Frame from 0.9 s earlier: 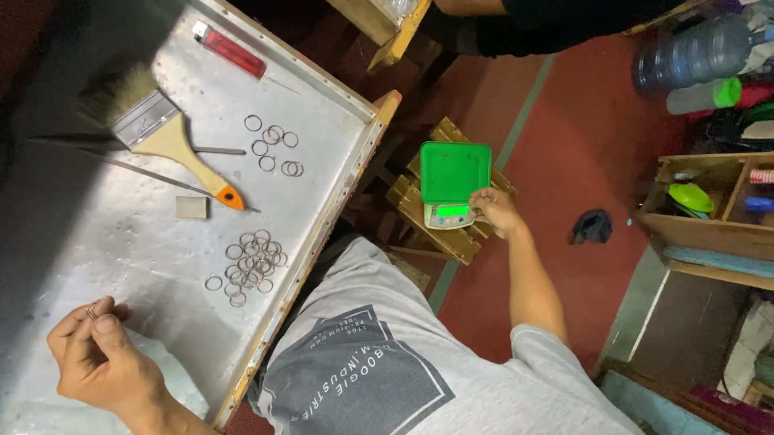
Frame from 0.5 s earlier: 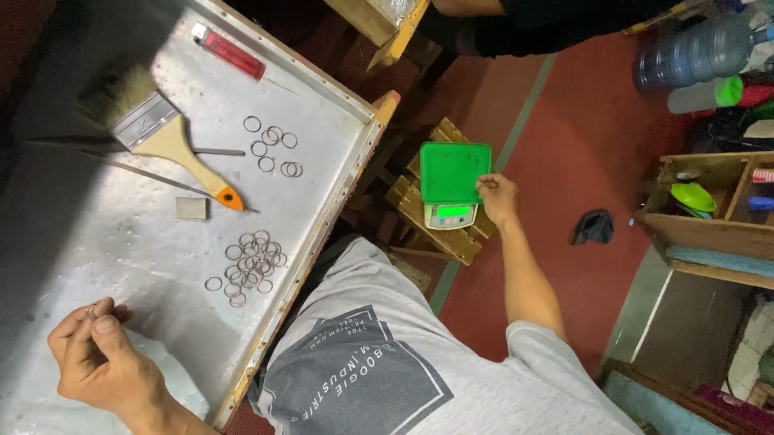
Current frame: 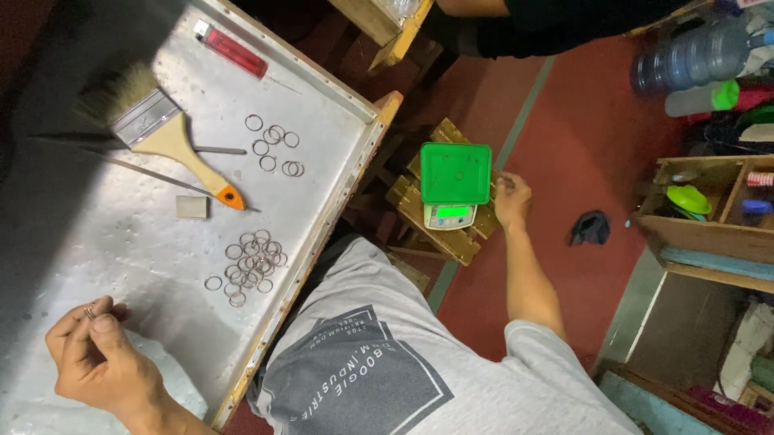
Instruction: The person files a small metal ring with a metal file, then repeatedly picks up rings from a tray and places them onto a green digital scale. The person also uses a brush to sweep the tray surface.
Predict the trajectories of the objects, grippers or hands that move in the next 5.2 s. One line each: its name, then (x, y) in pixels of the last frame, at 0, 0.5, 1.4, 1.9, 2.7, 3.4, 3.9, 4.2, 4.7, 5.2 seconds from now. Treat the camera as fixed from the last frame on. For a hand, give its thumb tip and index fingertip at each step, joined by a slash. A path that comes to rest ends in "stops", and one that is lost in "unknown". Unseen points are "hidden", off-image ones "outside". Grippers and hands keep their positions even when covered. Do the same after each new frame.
paintbrush with orange-tipped handle: (161, 132) (161, 132) (161, 132) (161, 132) (161, 132) (161, 132) (131, 117) (68, 89) (22, 110) (22, 110)
dark tapered metal file: (118, 143) (118, 143) (118, 143) (118, 143) (118, 143) (118, 143) (118, 143) (118, 143) (134, 155) (139, 153)
small bunch of metal rings: (89, 313) (91, 312) (88, 314) (88, 314) (109, 310) (120, 356) (86, 392) (77, 381) (8, 405) (31, 407)
small metal ring: (461, 179) (461, 179) (461, 179) (461, 179) (469, 151) hidden hidden hidden hidden hidden
left hand: (100, 313)/(106, 302) (100, 312)/(106, 302) (101, 315)/(103, 304) (99, 314)/(105, 304) (122, 313)/(117, 304) (145, 353)/(116, 358) (121, 381)/(70, 410) (120, 373)/(40, 384) (29, 397)/outside (58, 401)/(7, 408)
right hand: (503, 180)/(500, 175) (511, 188)/(507, 185) (495, 182)/(492, 178) (478, 177)/(477, 175) (466, 146)/(469, 148) (216, 191)/(232, 169) (202, 141)/(216, 122) (175, 132)/(180, 115) (200, 170)/(200, 152) (208, 162)/(190, 149)

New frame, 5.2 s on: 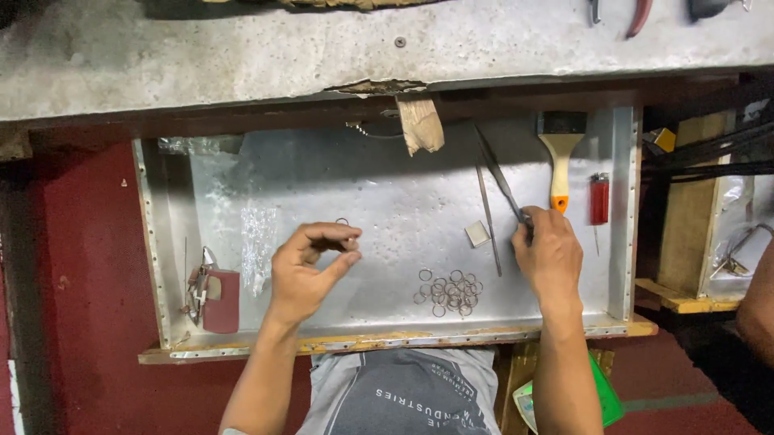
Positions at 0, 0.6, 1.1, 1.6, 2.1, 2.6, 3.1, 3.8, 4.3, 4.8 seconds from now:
dark tapered metal file: (505, 187) (530, 208) (454, 269) (449, 283) (452, 278) (457, 250) (472, 235) (453, 238) (456, 247) (447, 255)
small bunch of metal rings: (352, 242) (377, 269) (415, 292) (415, 291) (414, 289) (420, 289) (425, 285) (422, 276) stops
left hand: (360, 254)/(348, 230) (382, 270)/(373, 263) (413, 295)/(408, 282) (410, 287)/(410, 278) (410, 287)/(405, 277) (406, 294)/(405, 274) (418, 297)/(420, 288) (418, 281)/(421, 262) (417, 278)/(419, 264) (415, 270)/(415, 262)
right hand: (524, 229)/(527, 214) (506, 258)/(507, 252) (424, 297)/(422, 287) (419, 302)/(422, 293) (422, 298)/(422, 292) (428, 294)/(428, 295) (434, 282)/(433, 279) (431, 279)/(426, 275) (426, 281)/(427, 271) (421, 286)/(423, 277)

